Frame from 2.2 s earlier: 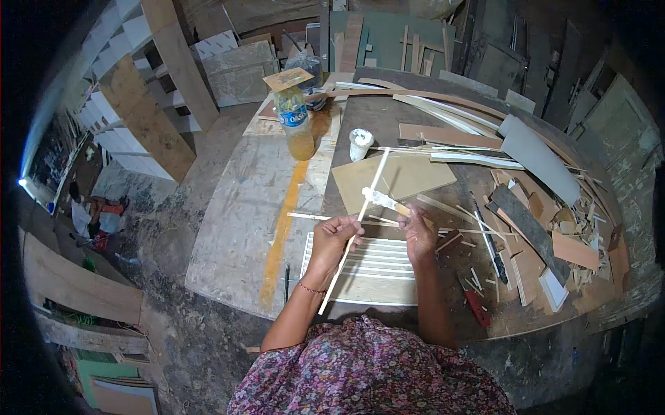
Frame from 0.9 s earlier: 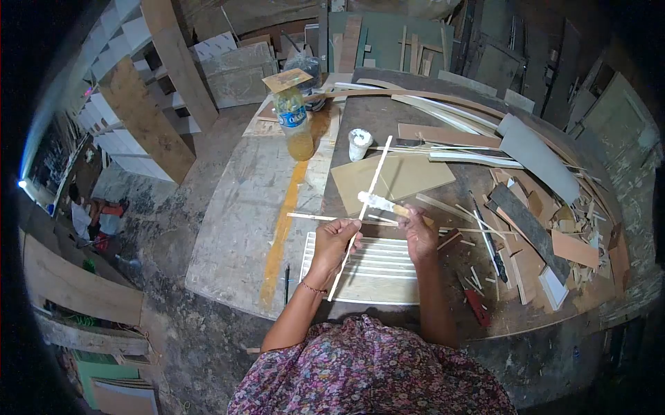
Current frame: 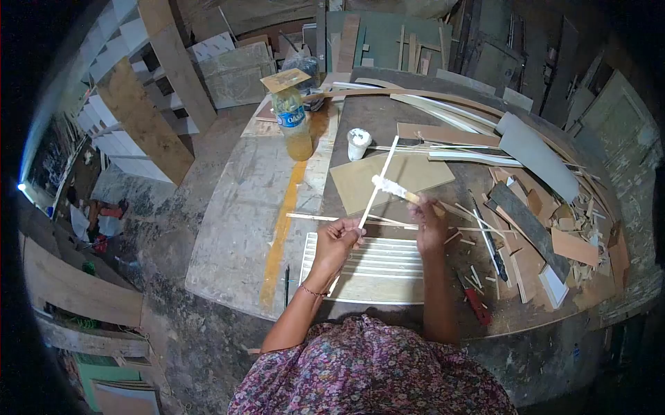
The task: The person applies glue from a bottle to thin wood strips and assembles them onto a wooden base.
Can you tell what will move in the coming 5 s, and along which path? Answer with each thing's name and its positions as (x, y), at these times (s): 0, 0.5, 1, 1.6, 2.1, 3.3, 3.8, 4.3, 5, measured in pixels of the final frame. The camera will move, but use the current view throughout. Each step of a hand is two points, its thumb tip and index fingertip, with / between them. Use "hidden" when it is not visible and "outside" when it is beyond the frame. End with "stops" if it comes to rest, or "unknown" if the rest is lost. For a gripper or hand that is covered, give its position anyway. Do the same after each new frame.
thin pale wood strip: (364, 216) (361, 208) (370, 204) (365, 204) (371, 205) (362, 197) (369, 198) (381, 196) (369, 190)
glue-coated wooden applicator stick: (405, 194) (397, 205) (387, 207) (400, 210) (396, 202) (394, 220) (380, 217) (402, 192) (401, 205)
right hand: (425, 199)/(416, 197) (419, 209)/(410, 205) (410, 211)/(404, 206) (424, 213)/(416, 211) (418, 206)/(412, 202) (404, 233)/(404, 224) (399, 225)/(395, 219) (419, 203)/(415, 195) (421, 212)/(415, 206)

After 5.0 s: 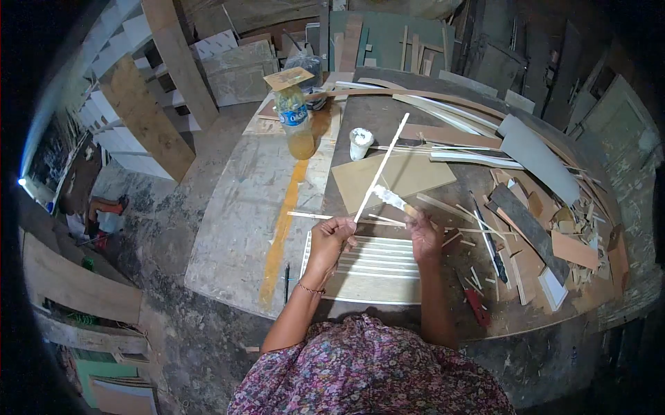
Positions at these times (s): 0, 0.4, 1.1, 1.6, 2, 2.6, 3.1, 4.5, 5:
glue-coated wooden applicator stick: (402, 205) (404, 195) (398, 197) (389, 213) (395, 208) (405, 195) (390, 216) (401, 205) (395, 215)
right hand: (422, 212)/(416, 206) (418, 210)/(416, 201) (414, 208)/(413, 200) (410, 218)/(404, 212) (416, 216)/(407, 209) (424, 203)/(417, 199) (413, 218)/(404, 215) (414, 217)/(410, 210) (406, 229)/(406, 220)

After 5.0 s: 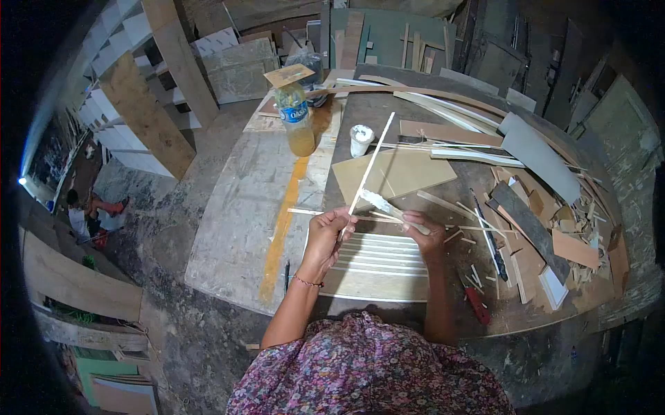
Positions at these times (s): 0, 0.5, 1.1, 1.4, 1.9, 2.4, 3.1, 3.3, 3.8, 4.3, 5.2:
thin pale wood strip: (363, 185) (375, 179) (382, 176) (385, 179) (381, 173) (380, 169) (387, 172) (381, 178) (385, 174) stops
glue-coated wooden applicator stick: (395, 212) (389, 206) (404, 195) (405, 193) (401, 195) (394, 210) (401, 191) (392, 200) (402, 200) (401, 205) (408, 210)
left hand: (347, 217)/(353, 211) (355, 223)/(358, 220) (357, 225)/(363, 222) (360, 224)/(364, 222) (360, 223)/(363, 219) (355, 222)/(358, 218) (363, 225)/(365, 221) (359, 225)/(362, 222) (367, 222)/(372, 218) (371, 220)/(377, 215) (371, 220)/(380, 211)
right hand: (406, 226)/(406, 217) (408, 213)/(404, 208) (420, 206)/(416, 199) (420, 206)/(416, 197) (418, 209)/(415, 201) (414, 214)/(410, 208) (415, 203)/(413, 194) (407, 211)/(406, 203) (423, 207)/(414, 201) (420, 210)/(412, 206) (427, 213)/(418, 210)

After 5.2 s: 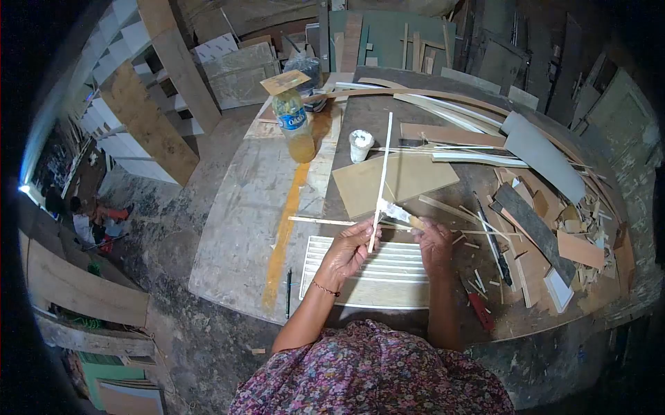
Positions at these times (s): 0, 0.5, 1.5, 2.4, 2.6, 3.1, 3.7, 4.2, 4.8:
thin pale wood strip: (382, 182) (376, 175) (309, 200) (316, 247) (316, 246) (310, 242) (321, 249) (320, 242) (312, 236)
glue-coated wooden applicator stick: (408, 218) (404, 227) (391, 200) (385, 207) (387, 206) (385, 211) (391, 208) (398, 202) (386, 225)
left hand: (370, 230)/(379, 220) (363, 225)/(371, 217) (371, 219)/(371, 214) (360, 221)/(360, 218) (357, 227)/(353, 222) (358, 224)/(355, 222) (352, 245)/(349, 236) (345, 233)/(344, 231) (340, 222)/(337, 223)
right hand: (428, 221)/(418, 218) (419, 238)/(415, 234) (395, 216)/(398, 206) (393, 219)/(394, 210) (394, 219)/(396, 209) (391, 223)/(393, 213) (399, 219)/(399, 210) (407, 216)/(408, 209) (394, 236)/(398, 226)

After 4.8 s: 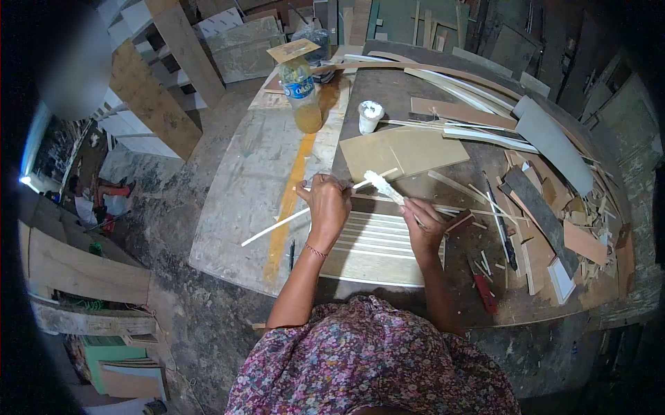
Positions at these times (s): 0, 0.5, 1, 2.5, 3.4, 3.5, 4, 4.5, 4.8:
thin pale wood strip: (318, 206) (316, 208) (319, 211) (323, 182) (325, 185) (325, 195) (351, 216) (368, 258) (369, 261)
glue-coated wooden applicator stick: (396, 197) (392, 201) (412, 190) (396, 127) (374, 115) (375, 109) stops
left hand: (347, 192)/(344, 193) (344, 195)/(343, 194) (346, 199)/(346, 197) (346, 175)/(347, 167) (343, 173)/(343, 173) (348, 178)/(348, 179) (382, 222)/(379, 208) (369, 277)/(352, 254) (374, 278)/(354, 258)
right hand: (403, 210)/(408, 199) (400, 214)/(403, 206) (419, 207)/(423, 200) (406, 128)/(410, 128) (375, 127)/(372, 117) (381, 158)/(376, 150) (421, 224)/(419, 218) (435, 266)/(434, 261) (436, 270)/(434, 265)

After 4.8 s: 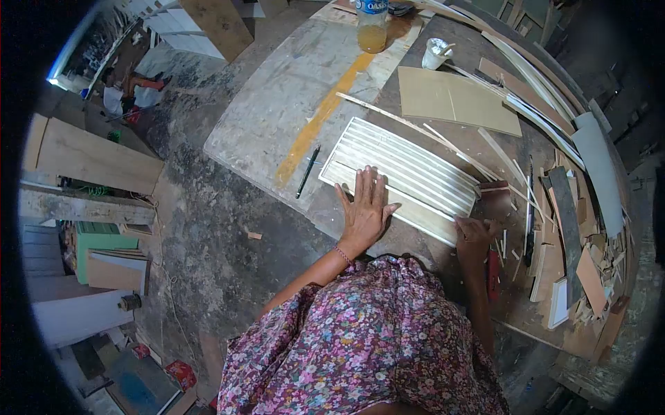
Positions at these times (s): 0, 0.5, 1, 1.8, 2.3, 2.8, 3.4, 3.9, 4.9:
left hand: (394, 205)/(381, 177) (397, 200)/(380, 176) (397, 199)/(379, 177) (376, 181)/(352, 165) (372, 183)/(352, 166) (375, 179)/(350, 167) (376, 180)/(350, 169) (350, 188)/(345, 166) (354, 182)/(346, 166)
right hand: (459, 224)/(459, 218) (458, 225)/(457, 222) (457, 224)/(456, 219) (455, 225)/(454, 219) (453, 222)/(453, 218) (450, 223)/(451, 218) (437, 215)/(439, 208) (402, 203)/(403, 193) (395, 189)/(392, 185)

